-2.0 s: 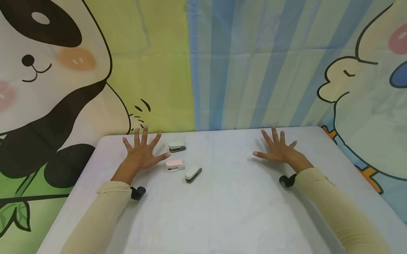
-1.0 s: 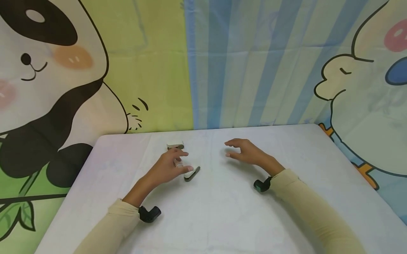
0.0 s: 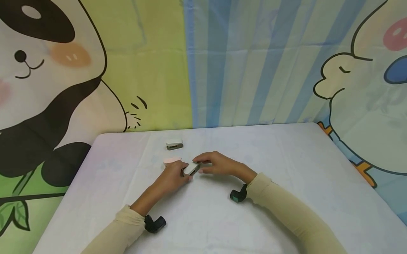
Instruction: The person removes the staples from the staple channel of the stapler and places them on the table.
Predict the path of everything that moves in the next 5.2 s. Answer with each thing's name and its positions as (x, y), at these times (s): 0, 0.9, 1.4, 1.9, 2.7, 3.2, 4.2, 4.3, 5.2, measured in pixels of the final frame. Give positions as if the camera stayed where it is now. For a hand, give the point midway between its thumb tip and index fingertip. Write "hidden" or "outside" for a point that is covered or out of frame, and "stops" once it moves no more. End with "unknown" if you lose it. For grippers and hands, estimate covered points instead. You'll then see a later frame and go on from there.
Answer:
white and gray mini stapler: (191, 169) (207, 175) (211, 175) (208, 176) (209, 176) (210, 171) (214, 175) (211, 176) (206, 178)
left hand: (189, 175) (204, 178) (209, 181) (208, 182) (208, 182) (208, 177) (207, 179) stops
right hand: (195, 167) (210, 178) (214, 178) (210, 178) (209, 181) (209, 170) (221, 178) (217, 172) (210, 181)

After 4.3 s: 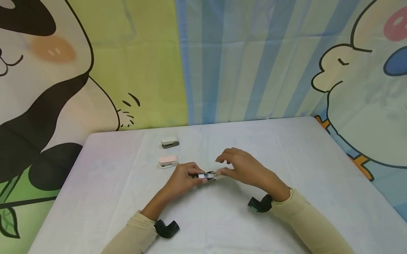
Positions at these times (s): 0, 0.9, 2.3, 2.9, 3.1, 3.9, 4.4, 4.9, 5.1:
small strip of staples: hidden hidden (205, 172) (213, 162) (218, 152) (211, 135) (214, 136) stops
right hand: (214, 171) (207, 180) (208, 175) (214, 163) (218, 153) (210, 134) (214, 136) (217, 137) (218, 137)

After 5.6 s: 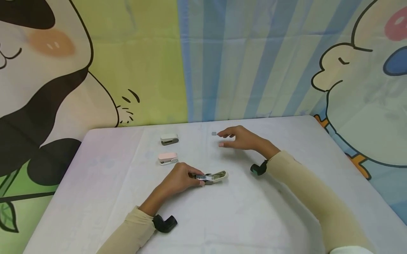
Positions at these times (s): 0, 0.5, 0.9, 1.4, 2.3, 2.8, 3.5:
white and gray mini stapler: (210, 178) (210, 174) (214, 168) (238, 152) (245, 135) (247, 134) (243, 135)
left hand: (203, 182) (203, 178) (210, 171) (230, 155) (239, 135) (239, 136) (230, 125)
right hand: (217, 141) (220, 171) (229, 164) (249, 150) (257, 130) (257, 131) (235, 125)

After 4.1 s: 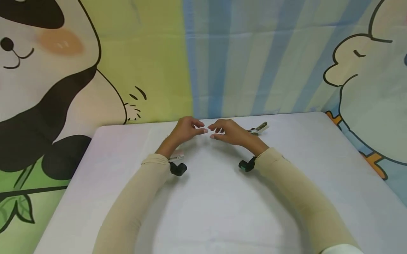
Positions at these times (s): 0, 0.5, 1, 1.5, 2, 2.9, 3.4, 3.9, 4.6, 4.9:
pink mini stapler: (177, 155) (177, 155) (172, 154) (184, 162) (199, 173) (210, 176) stops
left hand: (204, 129) (175, 145) (170, 160) (181, 167) (197, 180) (207, 183) (204, 180) (205, 178) (200, 175) (201, 177)
right hand: (208, 134) (181, 147) (171, 157) (184, 164) (200, 177) (208, 179) (207, 175) (206, 170) (217, 167) (218, 169)

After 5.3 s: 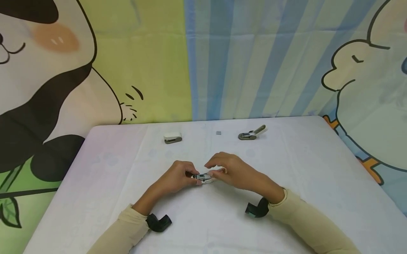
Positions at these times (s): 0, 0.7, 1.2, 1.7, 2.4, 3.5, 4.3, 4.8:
pink mini stapler: (207, 177) (204, 179) (203, 178) (202, 177) (212, 182) stops
small strip of staples: hidden hidden hidden (203, 174) (209, 161) (217, 137) stops
right hand: (206, 172) (205, 181) (204, 179) (204, 179) (209, 162) (216, 137) (221, 140) (218, 144)

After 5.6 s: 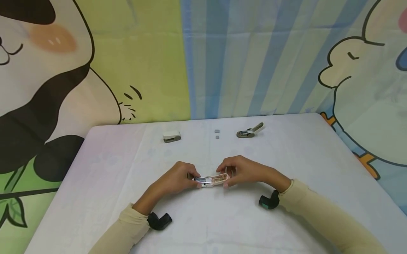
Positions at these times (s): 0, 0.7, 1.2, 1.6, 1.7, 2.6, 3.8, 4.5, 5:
pink mini stapler: (211, 181) (231, 168) (247, 148) (252, 145) stops
left hand: (199, 184) (221, 171) (237, 151) (243, 147) (244, 146) (242, 150) (186, 130) (170, 138) (172, 140)
right hand: (219, 180) (240, 164) (256, 146) (262, 142) (262, 142) (260, 136) (191, 132) (173, 133) (173, 137)

